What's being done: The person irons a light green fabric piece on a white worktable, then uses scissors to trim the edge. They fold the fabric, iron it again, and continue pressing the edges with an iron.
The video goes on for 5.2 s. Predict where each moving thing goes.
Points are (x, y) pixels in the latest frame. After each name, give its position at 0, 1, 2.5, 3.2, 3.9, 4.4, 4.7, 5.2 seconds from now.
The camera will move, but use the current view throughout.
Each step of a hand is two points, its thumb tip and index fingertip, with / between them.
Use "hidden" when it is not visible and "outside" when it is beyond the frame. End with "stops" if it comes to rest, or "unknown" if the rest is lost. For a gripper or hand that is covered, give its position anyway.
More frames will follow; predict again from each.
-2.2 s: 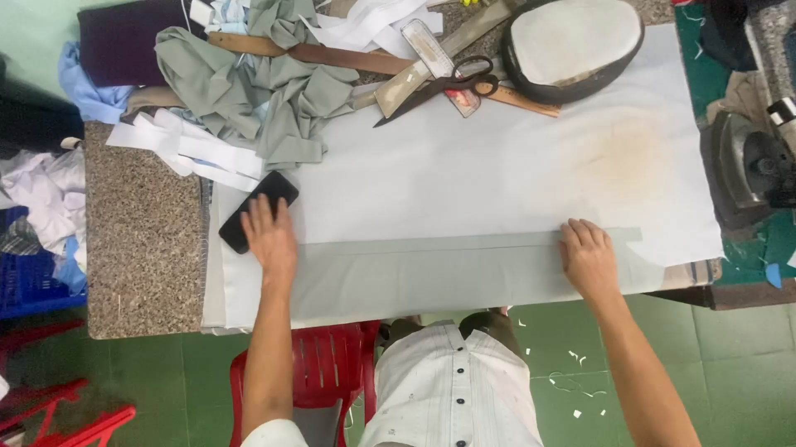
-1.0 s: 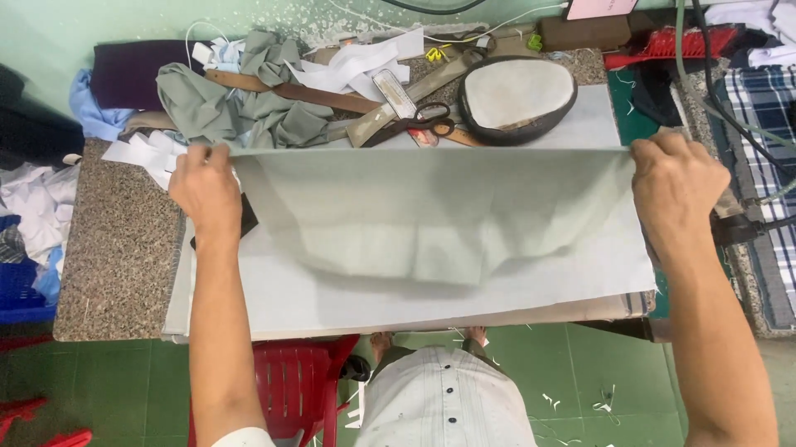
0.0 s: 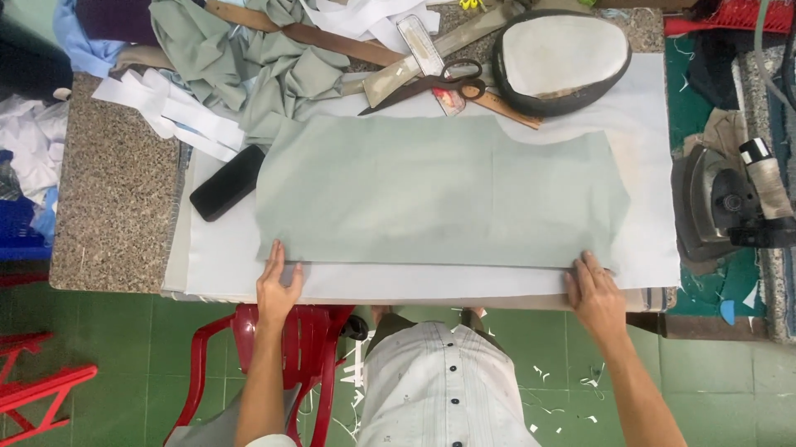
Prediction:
steam iron: (731, 199) (731, 199) (746, 191) (725, 202) (335, 253) (261, 252) (352, 246) (545, 240)
left hand: (299, 265)/(283, 243) (344, 265)/(323, 244) (507, 266)/(496, 234) (504, 261)/(489, 229) (242, 263)/(216, 251) (215, 288)/(184, 273) (294, 239)/(271, 214) (379, 229)/(361, 202)
right hand: (566, 274)/(574, 262) (552, 289)/(571, 264) (721, 229)/(787, 197) (726, 187)/(747, 173) (295, 268)/(320, 250) (215, 260)/(236, 247) (309, 243)/(337, 238) (528, 216)/(549, 223)

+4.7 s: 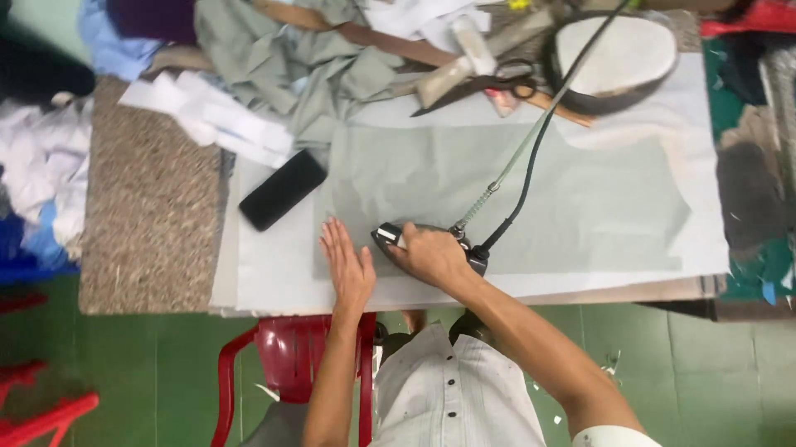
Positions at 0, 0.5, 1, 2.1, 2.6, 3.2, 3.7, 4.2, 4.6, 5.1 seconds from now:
steam iron: (425, 251) (633, 234) (653, 187) (409, 203) (350, 132) (443, 148) (597, 152) (556, 201) (423, 230) (301, 220)
black rectangular block: (282, 190) (282, 190) (282, 190) (282, 190) (243, 172) (369, 172) (397, 151) (356, 131) stops
left hand: (364, 246)/(338, 221) (443, 232)/(421, 206) (503, 224)/(483, 198) (279, 112)/(252, 81) (271, 195)/(233, 182) (377, 193)/(366, 165) (407, 168)/(400, 141) (454, 226)/(437, 204) (342, 255)/(316, 245) (340, 258)/(308, 253)
right hand: (389, 250)/(412, 243) (609, 214)/(626, 219) (624, 175)/(638, 176) (388, 220)/(395, 199) (324, 135)/(340, 117) (413, 133)/(436, 136) (583, 122)/(605, 134) (531, 216)/(540, 198) (399, 249)/(407, 227) (269, 232)/(290, 213)

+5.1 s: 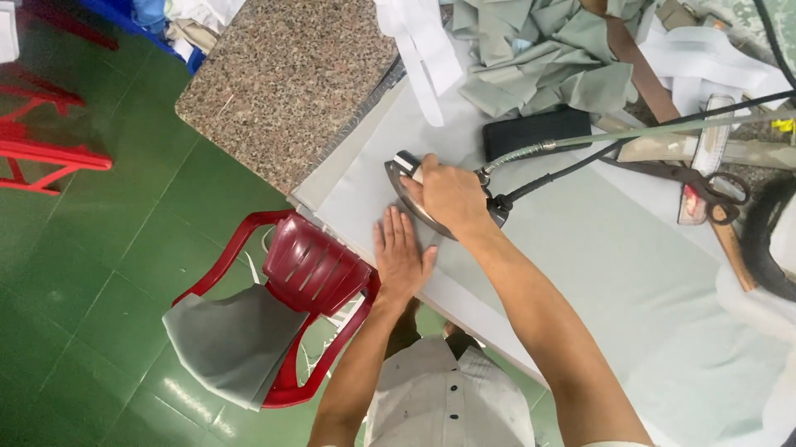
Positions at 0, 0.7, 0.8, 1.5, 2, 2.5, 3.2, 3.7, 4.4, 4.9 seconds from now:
steam iron: (439, 195) (634, 355) (672, 372) (723, 325) (702, 312) (731, 315) outside (759, 399) (762, 445) outside
black rectangular block: (536, 135) (536, 135) (536, 135) (536, 135) (533, 139) (553, 211) (596, 258) (594, 250) stops
left hand: (437, 246)/(405, 216) (445, 252)/(409, 215) (442, 249)/(408, 216) (598, 299)/(594, 256) (536, 170)/(534, 134) (563, 242)/(575, 208) (614, 299)/(634, 272) outside outside outside
right hand: (403, 184)/(431, 179) (600, 351)/(620, 338) (637, 365)/(656, 357) (722, 357)/(751, 336) (697, 300)/(712, 294) (735, 286)/(744, 304) outside (737, 393)/(744, 376) outside/(749, 418) outside

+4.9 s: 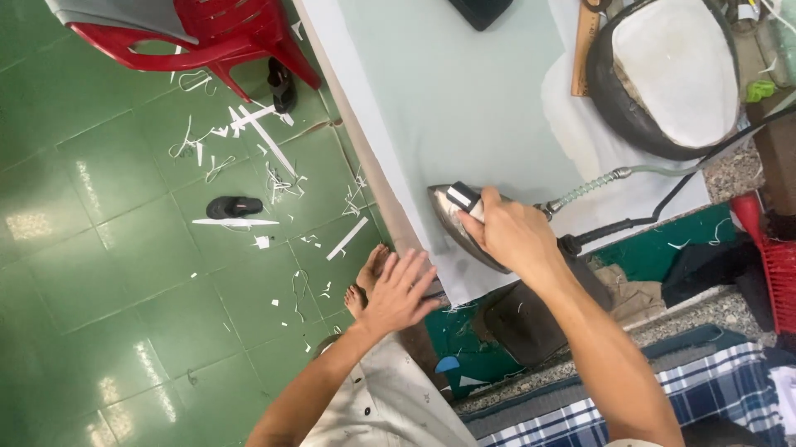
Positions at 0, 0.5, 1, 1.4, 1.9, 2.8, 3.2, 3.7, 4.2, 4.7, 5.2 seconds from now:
steam iron: (488, 227) (499, 253) (444, 129) (398, 41) (450, 75) outside outside outside outside outside outside
black rectangular block: (480, 10) (480, 10) (480, 10) (480, 10) outside outside outside (369, 43) (390, 47) outside outside
left hand: (442, 301)/(440, 266) (393, 199)/(384, 159) (389, 67)/(393, 23) outside outside outside outside (338, 13)/outside (361, 14)/(374, 10) outside outside
right hand: (461, 219)/(488, 214) (480, 261)/(507, 252) (437, 145)/(471, 148) (378, 80)/(414, 80) (443, 96)/(465, 118) outside outside outside outside outside outside

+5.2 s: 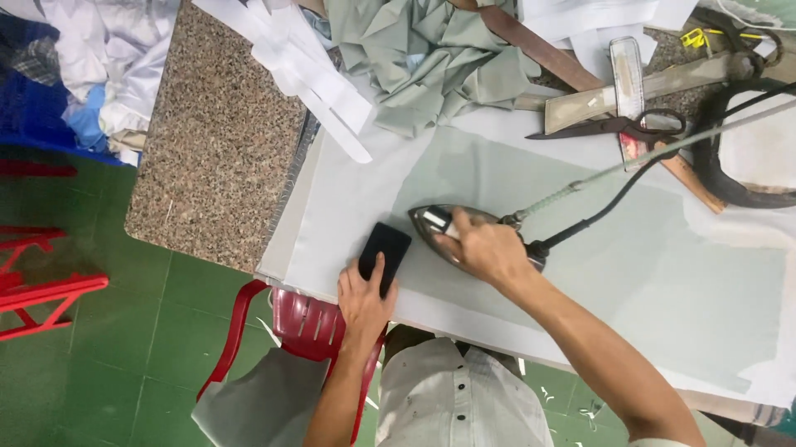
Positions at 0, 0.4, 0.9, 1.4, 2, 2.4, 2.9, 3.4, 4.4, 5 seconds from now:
light green fabric panel: (585, 255) (585, 255) (585, 255) (585, 255) (585, 255) (585, 255) (585, 255) (585, 255) (587, 254) (605, 260)
steam iron: (470, 238) (447, 194) (612, 251) outside outside outside outside stops
black rectangular block: (381, 261) (388, 263) (463, 213) (585, 266) (695, 325) (699, 323) (479, 248) (343, 192) (340, 185) (340, 185)
large black tailor scissors: (613, 127) (613, 127) (613, 127) (613, 127) (613, 127) (613, 127) (613, 127) (613, 127) (626, 277) (645, 347)
left hand: (392, 276)/(382, 255) (399, 280)/(394, 256) (476, 236)/(483, 208) (595, 294)/(620, 273) (714, 356)/(737, 341) (715, 353)/(742, 339) (497, 277)/(507, 248) (373, 213)/(361, 193) (419, 265)/(419, 265) (545, 318)/(543, 312)
right hand: (437, 242)/(455, 217) (405, 187)/(430, 179) (592, 219)/(609, 229) (792, 301)/outside outside outside (618, 295)/(648, 276) (655, 159)/(662, 141) (616, 324)/(622, 309) (633, 386)/(623, 373)

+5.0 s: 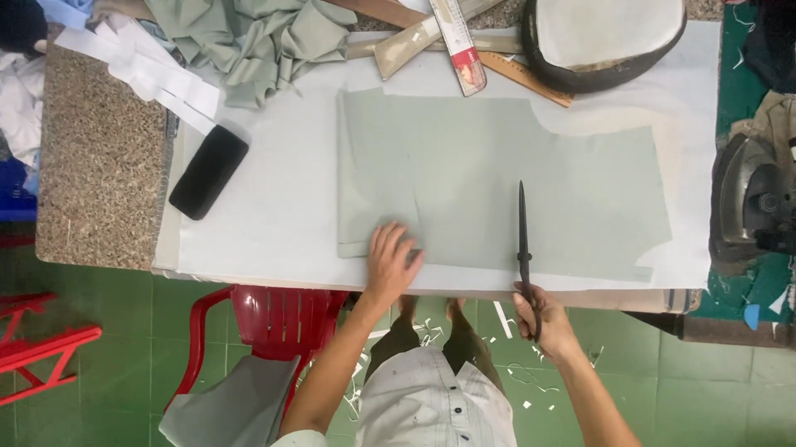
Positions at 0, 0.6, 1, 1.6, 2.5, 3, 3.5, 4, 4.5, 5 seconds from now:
large black tailor scissors: (524, 256) (490, 273) (463, 306) (429, 298) (424, 294) (428, 298) (425, 287) (424, 282) (420, 263) (419, 253)
left hand: (420, 249)/(412, 243) (404, 226)/(382, 188) (423, 266)/(409, 223) (398, 243)/(401, 232) (405, 252)/(411, 244) stops
right hand: (514, 296)/(514, 289) (484, 318)/(483, 309) (459, 355)/(462, 344) (429, 342)/(423, 342) (414, 328)/(417, 332) (416, 333)/(422, 343) (417, 321)/(420, 328) (415, 317)/(418, 326) (410, 295)/(415, 304) (407, 285)/(413, 291)

